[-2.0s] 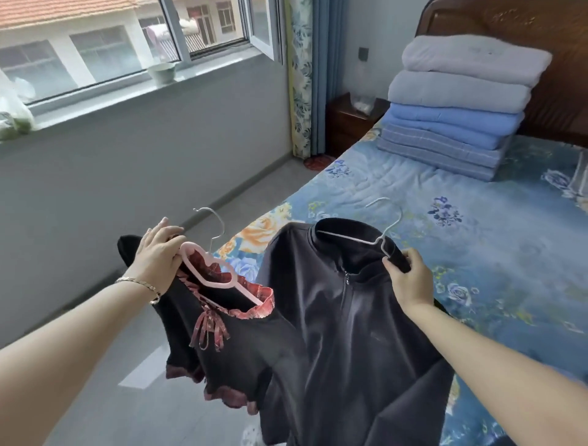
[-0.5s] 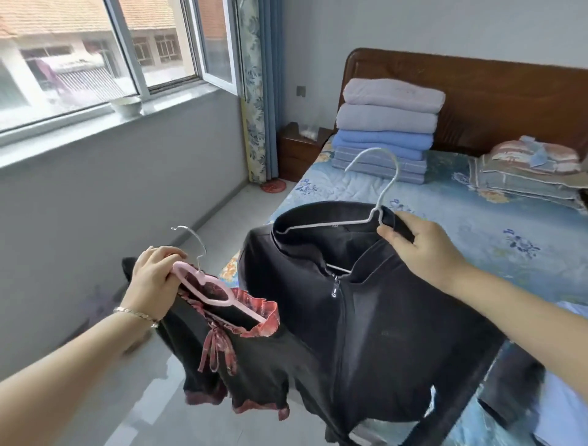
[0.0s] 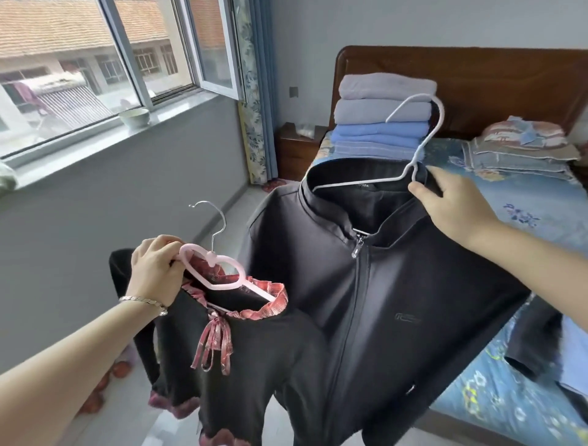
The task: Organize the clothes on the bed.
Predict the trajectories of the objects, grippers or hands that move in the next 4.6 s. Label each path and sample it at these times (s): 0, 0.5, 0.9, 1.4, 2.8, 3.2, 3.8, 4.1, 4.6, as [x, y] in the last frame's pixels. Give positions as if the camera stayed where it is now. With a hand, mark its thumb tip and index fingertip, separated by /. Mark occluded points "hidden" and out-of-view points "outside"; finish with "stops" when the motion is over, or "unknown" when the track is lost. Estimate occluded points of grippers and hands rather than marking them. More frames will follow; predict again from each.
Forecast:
black dress with red plaid trim: [230, 368] [311, 251] [321, 238] [319, 217] [434, 233] hidden hidden hidden hidden
black fabric zip jacket: [377, 303] [394, 284] [394, 289] [385, 272] [385, 272] [385, 272] [385, 272] hidden hidden
light blue button-up shirt: [575, 359] [575, 359] [575, 359] [575, 359] [575, 359] [575, 359] [575, 359] outside outside
left hand: [177, 256]/[189, 253] [273, 209]/[273, 213] [293, 205]/[295, 209] [294, 203]/[294, 210] [558, 266]/[549, 271] outside outside outside outside
right hand: [409, 180]/[402, 185] [407, 201]/[408, 203] [389, 215]/[400, 210] [331, 215]/[330, 216] outside outside outside outside outside

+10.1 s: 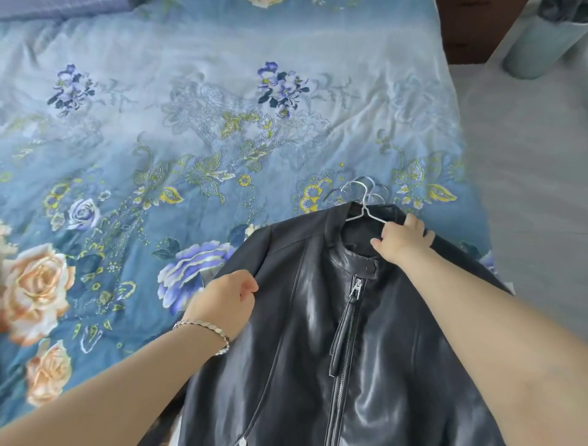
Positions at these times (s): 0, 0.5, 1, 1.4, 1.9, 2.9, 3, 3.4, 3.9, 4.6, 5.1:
black leather jacket: [345, 354] [338, 348] [340, 389] hidden hidden outside outside outside outside outside outside
left hand: [244, 286]/[258, 287] [222, 293]/[237, 291] [153, 340]/[162, 347] unknown
right hand: [375, 235]/[385, 230] [397, 242]/[386, 234] [400, 199]/[422, 153] unknown

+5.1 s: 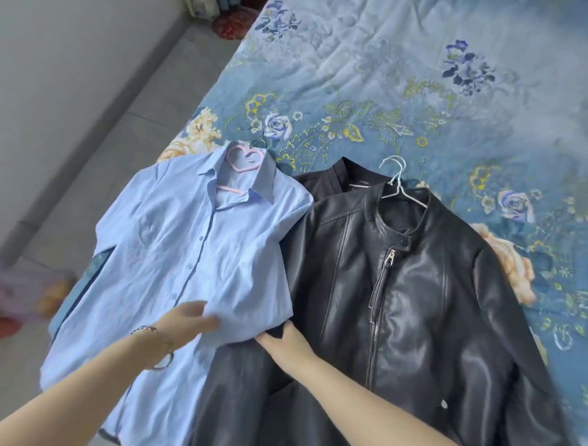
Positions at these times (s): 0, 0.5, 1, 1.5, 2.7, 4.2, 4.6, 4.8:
light blue button-up shirt: [188, 276] [188, 262] [219, 268] stops
left hand: [220, 324]/[217, 325] [208, 276]/[211, 288] [280, 353]/[270, 342] outside outside unknown
right hand: [252, 329]/[275, 319] [244, 293]/[238, 310] [429, 387]/[437, 401] outside outside unknown

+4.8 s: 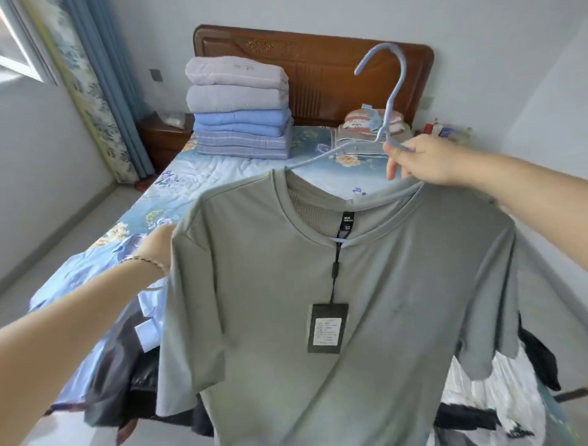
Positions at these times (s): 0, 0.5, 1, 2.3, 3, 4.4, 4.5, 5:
gray T-shirt with tag: [335, 317] [312, 304] [307, 322] [331, 304] stops
white knit cardigan with black trim: [492, 395] [492, 395] [492, 395] [492, 395] [431, 274] [461, 248] [382, 267] [167, 310]
right hand: [381, 141]/[388, 179] [330, 204]/[329, 214] [321, 235]/[323, 244] [447, 282]/[445, 285] [427, 266]/[430, 262] [419, 156]/[424, 169] [373, 154]/[375, 166] [195, 179]/[208, 193]

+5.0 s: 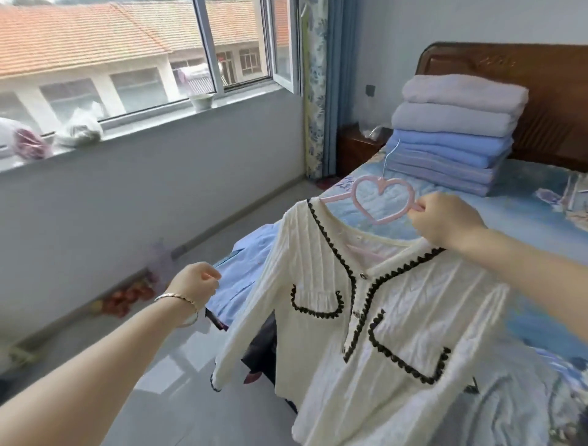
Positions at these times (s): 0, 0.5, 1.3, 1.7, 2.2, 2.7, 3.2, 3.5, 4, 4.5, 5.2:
light blue button-up shirt: [241, 271] [241, 271] [279, 272] [277, 277] [263, 260] [219, 223] [173, 200] [156, 217] [180, 247] [258, 258] [273, 287]
white knit cardigan with black trim: [363, 326] [348, 302] [355, 331] [361, 334] [358, 316] [361, 236] [268, 222] [244, 262] [275, 283] [313, 322] [342, 334]
left hand: [209, 283]/[221, 282] [246, 219]/[253, 219] [305, 221]/[309, 219] [307, 217]/[308, 218] [272, 192]/[277, 193] [210, 130]/[213, 133] [131, 110]/[141, 112] [114, 113]/[120, 119] [163, 152]/[165, 146] [231, 196]/[235, 200] [259, 219]/[263, 222]
right hand: [415, 205]/[422, 223] [369, 209]/[372, 212] [359, 220]/[361, 228] [356, 226]/[357, 232] [374, 214]/[374, 219] [350, 135]/[362, 145] [179, 124]/[181, 133] [131, 148]/[144, 148] [187, 166]/[191, 165] [288, 197]/[295, 201] [312, 235]/[316, 234]

